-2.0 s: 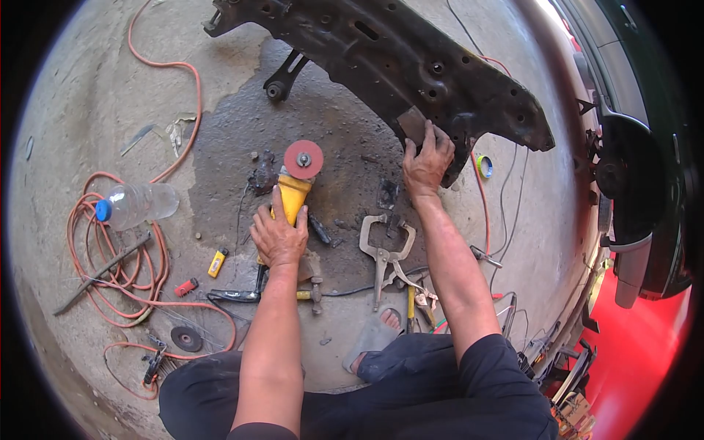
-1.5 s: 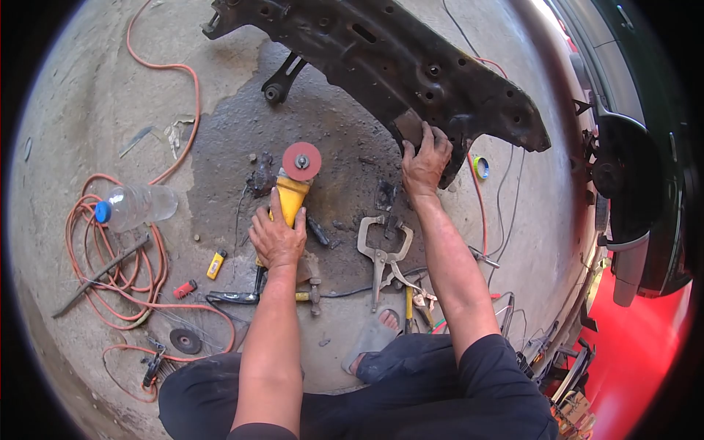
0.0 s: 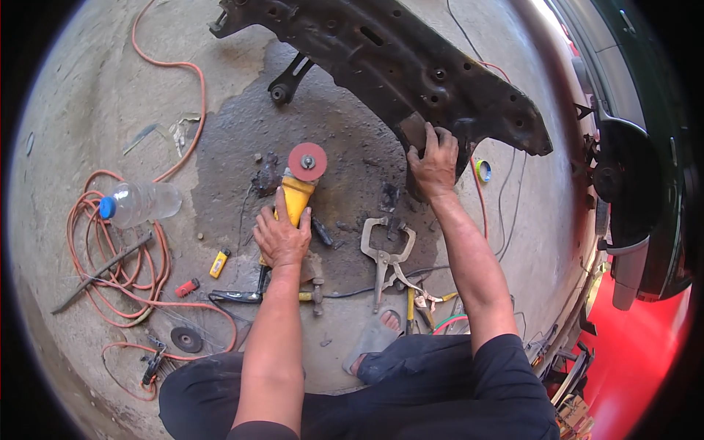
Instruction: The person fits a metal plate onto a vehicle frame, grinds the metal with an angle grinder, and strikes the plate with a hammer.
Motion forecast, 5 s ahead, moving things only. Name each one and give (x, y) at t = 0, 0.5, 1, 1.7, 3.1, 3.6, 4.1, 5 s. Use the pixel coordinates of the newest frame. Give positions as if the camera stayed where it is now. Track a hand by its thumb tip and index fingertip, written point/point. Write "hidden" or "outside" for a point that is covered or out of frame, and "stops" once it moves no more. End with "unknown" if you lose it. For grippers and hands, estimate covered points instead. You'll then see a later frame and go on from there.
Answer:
yellow angle grinder with red disc: (295, 197) (295, 197) (295, 197) (295, 197) (294, 197) (296, 198) (294, 198) (258, 202)
small rusty metal plate: (414, 129) (414, 129) (414, 129) (413, 129) (416, 131) (416, 131) (414, 133) (399, 275)
left hand: (306, 212)/(278, 189) (306, 212)/(278, 189) (306, 211)/(278, 189) (306, 212)/(278, 189) (307, 211)/(278, 189) (306, 212)/(278, 189) (306, 212)/(278, 188) (226, 255)/(221, 211)
right hand: (416, 149)/(429, 122) (417, 151)/(427, 123) (417, 149)/(426, 122) (415, 150)/(424, 123) (420, 159)/(441, 137) (418, 157)/(438, 137) (416, 149)/(431, 137) (411, 281)/(406, 274)

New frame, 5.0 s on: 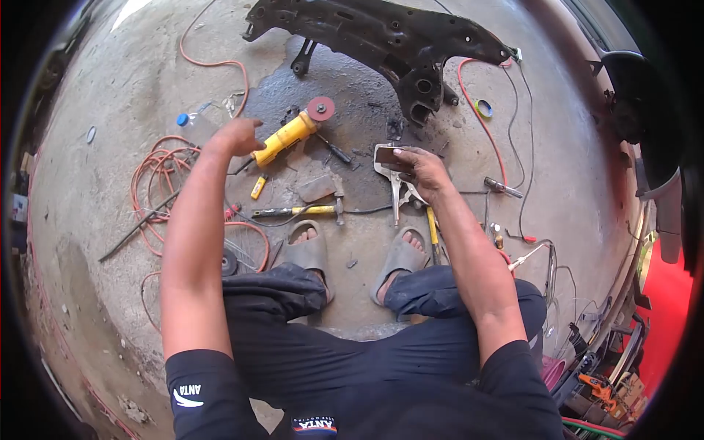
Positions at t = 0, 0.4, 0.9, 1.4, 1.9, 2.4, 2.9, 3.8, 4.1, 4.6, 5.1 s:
small rusty metal plate: (391, 156) (357, 200) (346, 199) (375, 200) (345, 194) (325, 202) (321, 201) (319, 198) (317, 201) (317, 200) (467, 148)
yellow-handled hammer: (310, 210) (310, 210) (310, 208) (309, 213) (309, 229) (279, 204) (287, 204) (285, 190) (289, 194) (286, 207) (269, 228)
left hand: (259, 148)/(259, 123) (263, 205)/(260, 184) (298, 218)/(295, 202) (296, 223)/(292, 207) (295, 252)/(301, 237) (279, 229)/(270, 214) (284, 213)/(283, 188) (278, 217)/(275, 187) (280, 220)/(278, 194) (275, 235)/(273, 210) (265, 251)/(260, 237)
right hand: (396, 150)/(395, 152) (364, 188)/(361, 192) (347, 192)/(348, 191) (377, 193)/(376, 191) (348, 187)/(347, 188) (322, 201)/(326, 203) (318, 201)/(323, 204) (316, 197)/(325, 199) (313, 200)/(322, 201) (315, 198)/(325, 199) (471, 152)/(461, 137)

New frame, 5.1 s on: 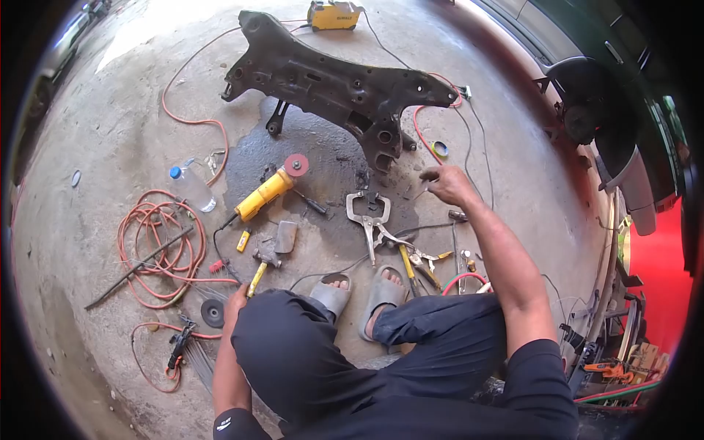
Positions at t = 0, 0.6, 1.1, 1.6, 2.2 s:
small rusty metal plate: (427, 185) (389, 139) (350, 117) (357, 121) (355, 121)
yellow-handled hammer: (257, 277) (236, 252) (244, 241) stops
left hand: (256, 299)/(249, 286) (215, 251)/(217, 249) (228, 248)/(230, 250) (235, 249)/(233, 254) (234, 250)/(233, 252)
right hand: (431, 187)/(421, 176) (396, 141)/(398, 135) (352, 126)/(355, 106) (358, 131)/(362, 112) (356, 131)/(358, 113)

